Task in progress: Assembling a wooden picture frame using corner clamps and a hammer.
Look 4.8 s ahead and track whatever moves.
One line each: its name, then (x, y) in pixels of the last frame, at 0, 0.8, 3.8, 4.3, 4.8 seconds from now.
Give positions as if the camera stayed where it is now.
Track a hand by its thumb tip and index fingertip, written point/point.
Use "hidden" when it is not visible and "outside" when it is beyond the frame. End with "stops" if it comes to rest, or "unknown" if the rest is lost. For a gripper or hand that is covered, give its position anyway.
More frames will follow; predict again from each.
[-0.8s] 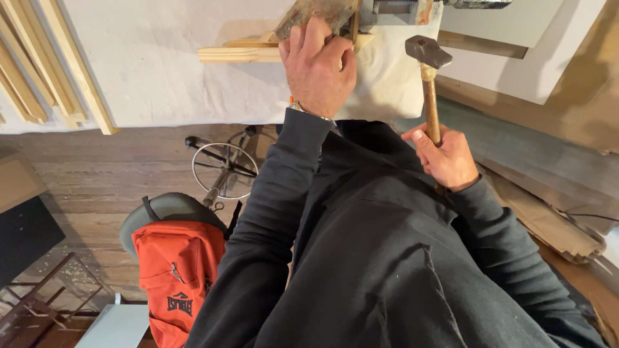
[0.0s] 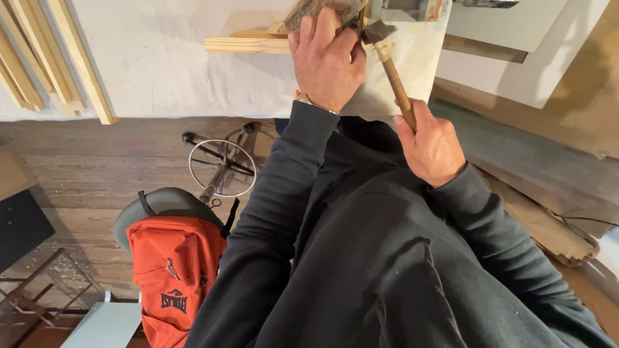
wooden-handled hammer: (392, 72) (424, 69) (426, 65) (422, 64) (435, 63)
left hand: (356, 41)/(352, 46) (253, 42)/(239, 17) unknown
right hand: (400, 118)/(403, 98) (421, 114)/(420, 102) (410, 126)/(430, 96) (412, 123)/(432, 99) (417, 126)/(441, 96)

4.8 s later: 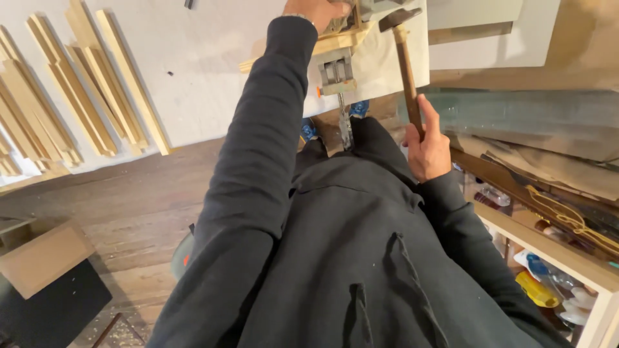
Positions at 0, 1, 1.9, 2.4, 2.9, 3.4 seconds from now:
wooden-handled hammer: (406, 70) hidden (359, 45) stops
metal corner clamp with wooden frame strips: (339, 35) (332, 80) (342, 115) (332, 117) (332, 117) (342, 111)
left hand: (346, 7)/(334, 1) (340, 161)/(321, 158) (305, 188)/(298, 186) (289, 192)/(291, 189) (283, 197)/(270, 192) (280, 184)/(290, 202)

